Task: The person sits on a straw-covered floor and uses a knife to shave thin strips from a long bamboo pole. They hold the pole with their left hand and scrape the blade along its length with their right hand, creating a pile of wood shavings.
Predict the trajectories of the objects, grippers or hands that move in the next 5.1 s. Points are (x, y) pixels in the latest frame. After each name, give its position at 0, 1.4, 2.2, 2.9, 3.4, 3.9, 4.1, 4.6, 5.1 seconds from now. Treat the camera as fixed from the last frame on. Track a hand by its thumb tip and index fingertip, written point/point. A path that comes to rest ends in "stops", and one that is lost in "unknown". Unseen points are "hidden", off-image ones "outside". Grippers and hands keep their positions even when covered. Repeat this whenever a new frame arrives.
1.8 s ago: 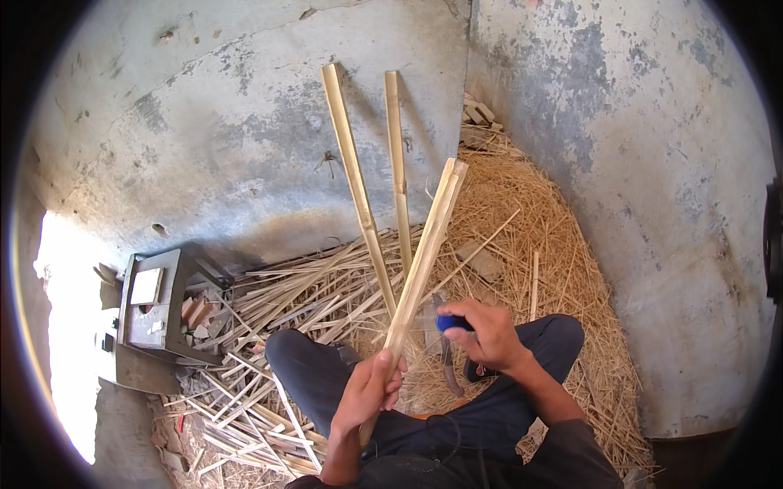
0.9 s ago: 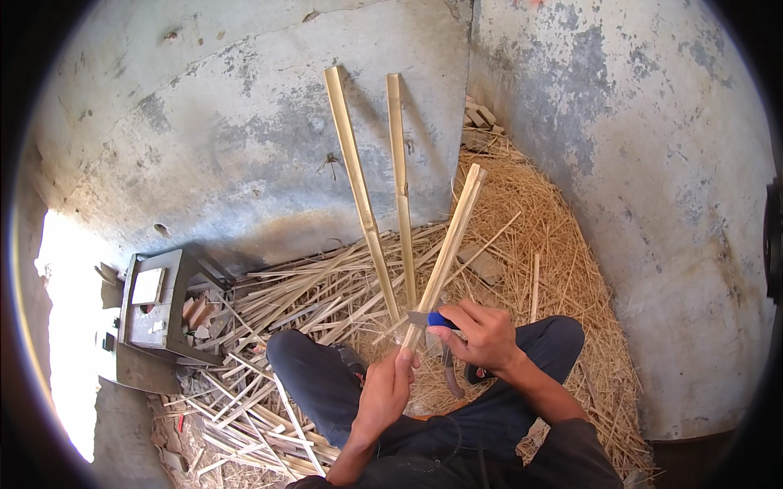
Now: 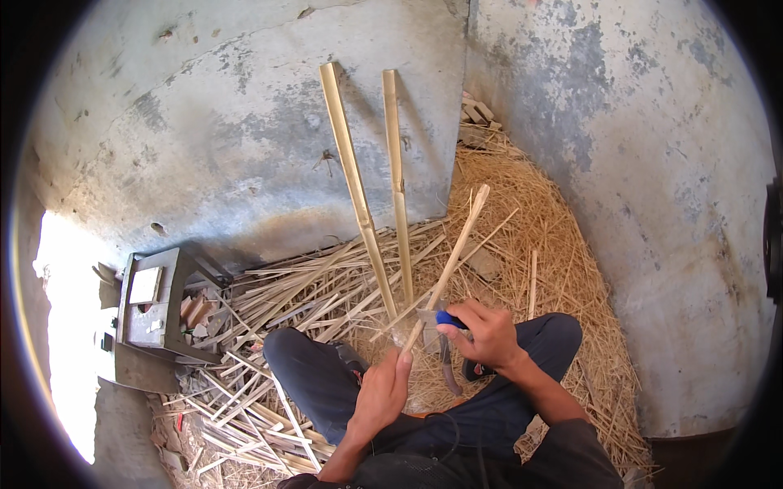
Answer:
split bamboo strip: (439, 287) (430, 319) (433, 318) (430, 317) (432, 315) (435, 287) (435, 285) (431, 283) (428, 320)
blue-handled knife: (443, 318) (484, 256) (482, 257) (475, 262) (491, 258) (428, 334) (426, 328) (426, 322) (476, 258)
left hand: (407, 357)/(404, 362) (397, 379)/(386, 384) (394, 376)/(386, 382) (389, 376)/(389, 384) (385, 371)/(400, 396) (390, 353)/(407, 376) (390, 352)/(406, 372) (388, 352)/(399, 369) (388, 378)/(395, 392)
right hand: (439, 329)/(448, 313) (479, 259)/(486, 252) (479, 264)/(486, 255) (473, 268)/(481, 259) (491, 264)/(484, 266) (424, 344)/(432, 327) (423, 340)/(432, 322) (425, 332)/(433, 315) (474, 263)/(481, 253)

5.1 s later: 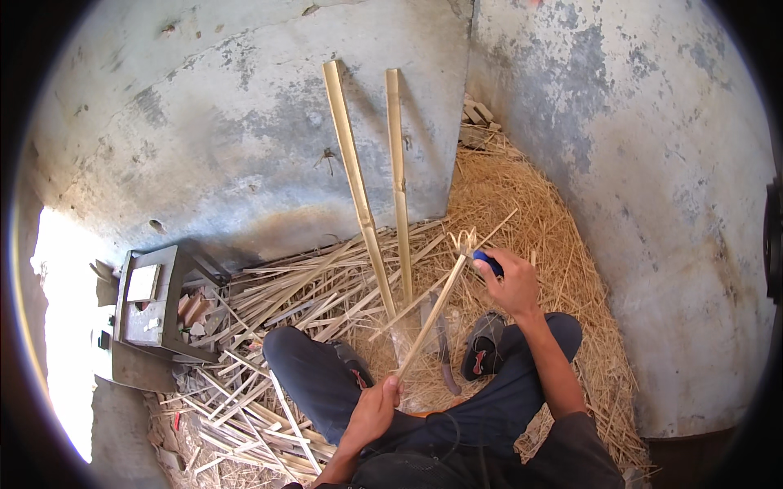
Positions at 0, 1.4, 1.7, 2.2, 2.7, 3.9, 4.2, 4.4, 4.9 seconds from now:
split bamboo strip: (432, 318) (439, 280) (434, 283) (438, 309) (442, 305) (452, 285) (448, 282) (441, 286) (435, 307)
blue-handled knife: (480, 256) (435, 317) (435, 310) (493, 248) (492, 281) (444, 330) (458, 299) (455, 294) (481, 256)
left hand: (392, 376)/(399, 390) (398, 347)/(409, 367) (395, 347)/(405, 367) (391, 367)/(401, 390) (399, 359)/(414, 384) (420, 347)/(428, 348) (419, 350)/(420, 349) (412, 353)/(412, 352) (407, 368)/(403, 371)
right hand: (477, 260)/(485, 251) (433, 326)/(443, 314) (432, 319)/(442, 308) (493, 252)/(495, 252) (473, 285)/(468, 283) (441, 341)/(448, 322) (455, 310)/(463, 294) (455, 303)/(463, 289) (480, 261)/(485, 252)

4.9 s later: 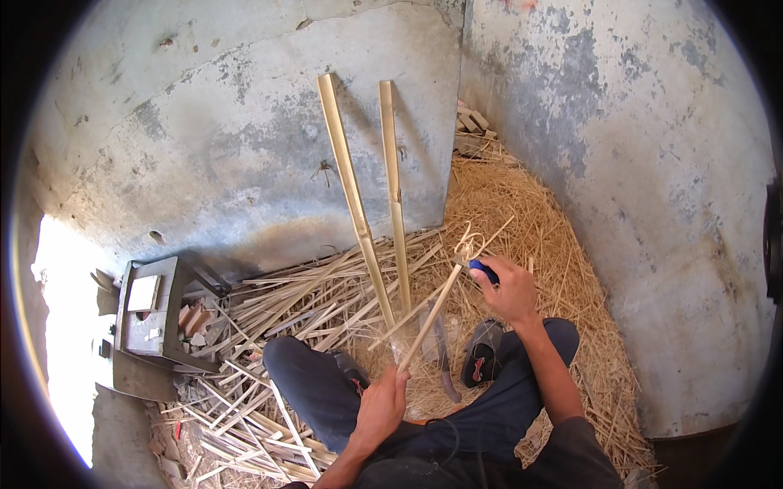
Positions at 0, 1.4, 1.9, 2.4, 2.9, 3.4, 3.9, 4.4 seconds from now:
split bamboo strip: (432, 315) (433, 281) (432, 310) (440, 310) (447, 282) (440, 282) (438, 283) (441, 300)
blue-handled knife: (476, 264) (430, 326) (479, 251) (490, 272) (433, 338) (426, 343) (425, 343) (472, 286)
left hand: (405, 375)/(401, 378) (407, 349)/(405, 331) (402, 373)/(402, 363) (403, 365)/(419, 375) (412, 349)/(423, 360) (416, 350)/(413, 330) (415, 348)/(410, 327) (411, 358)/(409, 341)
right hand: (475, 269)/(480, 260) (430, 337)/(435, 319) (477, 257)/(483, 248) (491, 274)/(478, 281) (432, 347)/(439, 331) (424, 355)/(433, 338) (424, 355)/(434, 338) (460, 301)/(469, 291)

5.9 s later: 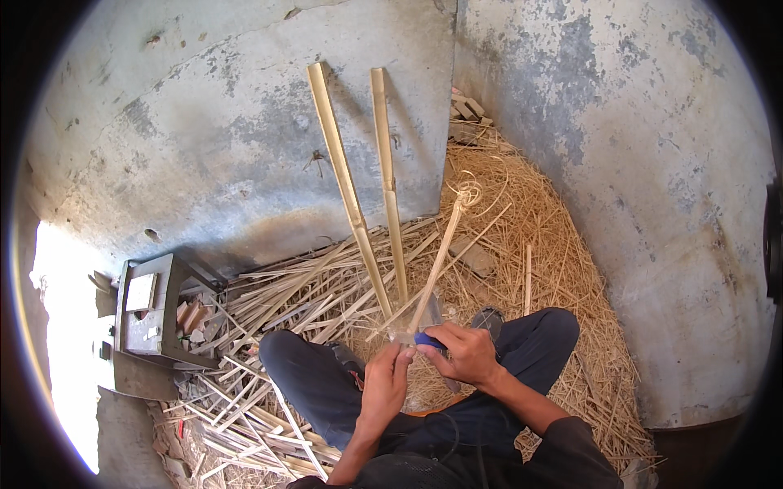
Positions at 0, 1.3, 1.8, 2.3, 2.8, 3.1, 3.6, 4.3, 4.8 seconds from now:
split bamboo strip: (433, 278) (433, 306) (436, 313) (425, 330) (421, 298) (425, 291) (434, 288) (435, 276) (432, 276)
blue-handled knife: (421, 339) (509, 255) (507, 244) (501, 246) (523, 249) (466, 283) (432, 321) (424, 333) (423, 328)
left hand: (408, 348)/(406, 354) (400, 366)/(405, 363) (414, 372)/(404, 355) (407, 371)/(400, 355) (388, 362)/(403, 364) (391, 355)/(407, 356) (405, 356)/(402, 343) (410, 347)/(402, 336) (407, 347)/(401, 335)
right hand: (420, 349)/(427, 334) (481, 257)/(496, 233) (475, 250)/(482, 243) (484, 260)/(482, 249) (509, 252)/(508, 235) (466, 291)/(471, 275) (432, 334)/(439, 316) (424, 346)/(431, 327) (431, 329)/(437, 314)

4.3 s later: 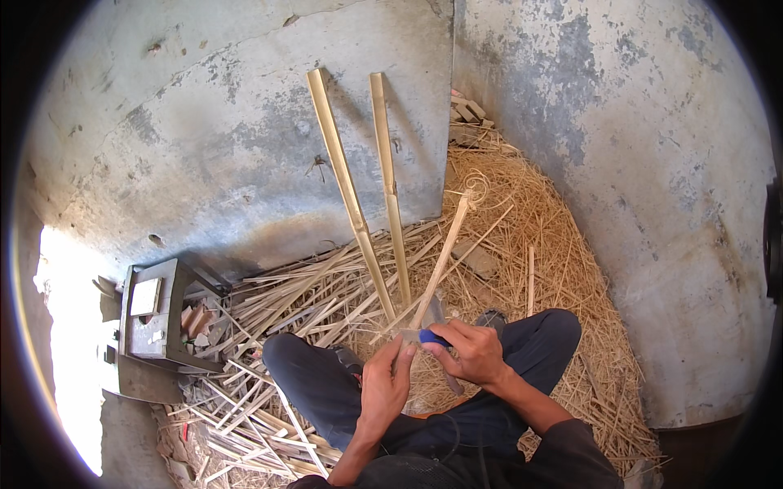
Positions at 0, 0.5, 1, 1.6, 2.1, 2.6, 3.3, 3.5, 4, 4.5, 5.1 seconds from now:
split bamboo strip: (436, 279) (433, 279) (436, 321) (436, 324) (437, 322) (437, 284) (429, 291) (427, 298) (427, 325) stops
blue-handled knife: (426, 335) (425, 330) (486, 268) (486, 265) (483, 273) (429, 333) (432, 318) (438, 304) (465, 270) (468, 265) (472, 268)
left hand: (411, 349)/(404, 338) (408, 349)/(403, 337) (411, 374)/(408, 363) (410, 378)/(404, 368) (400, 376)/(416, 381) (402, 349)/(421, 361) (400, 355)/(409, 357) (400, 360)/(408, 361) (403, 379)/(407, 380) stops
right hand: (425, 348)/(432, 329) (432, 331)/(438, 316) (483, 275)/(489, 266) (483, 271)/(489, 261) (486, 272)/(475, 280) (428, 344)/(434, 327) (430, 327)/(436, 311) (437, 312)/(444, 299) (462, 275)/(469, 264) (465, 270)/(468, 265) (467, 275)/(474, 263)

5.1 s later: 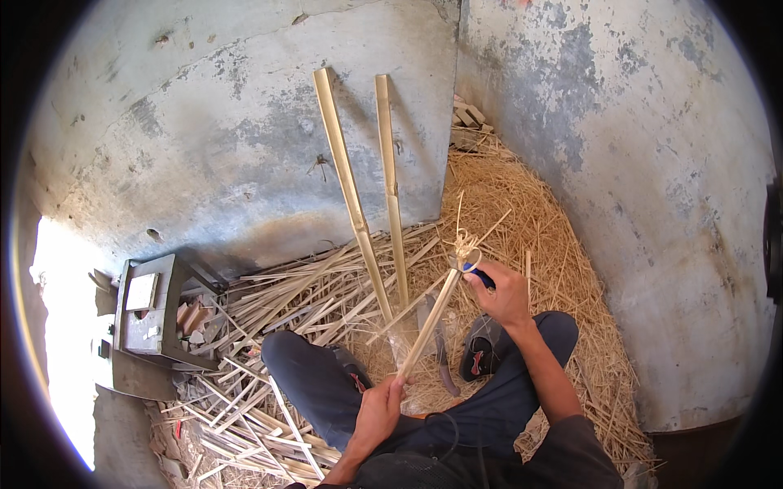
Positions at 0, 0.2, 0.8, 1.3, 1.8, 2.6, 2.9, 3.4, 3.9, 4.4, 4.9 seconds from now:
split bamboo strip: (429, 324) (427, 325) (426, 323) (433, 325) (437, 329) (424, 312) (418, 304) (420, 301) (419, 298) (431, 325) (431, 299)
blue-handled knife: (472, 269) (469, 267) (466, 267) (495, 267) (480, 260) (496, 257) (442, 326) (430, 339) (430, 333) (489, 262) (451, 325)
left hand: (400, 378)/(408, 380) (398, 380)/(404, 379) (395, 379)/(405, 379) (398, 380)/(410, 385) (404, 380)/(412, 383) (393, 365)/(412, 378) (391, 348)/(416, 360) (396, 341)/(419, 355) (404, 343)/(412, 363) (411, 367)/(412, 389) (410, 350)/(411, 373)
right hand: (467, 275)/(474, 263) (465, 275)/(472, 264) (464, 273)/(471, 262) (490, 269)/(484, 273) (465, 262)/(476, 259) (492, 266)/(488, 258) (439, 337)/(444, 318) (429, 349)/(433, 330) (430, 345)/(434, 325) (486, 271)/(492, 261) (448, 332)/(455, 317)

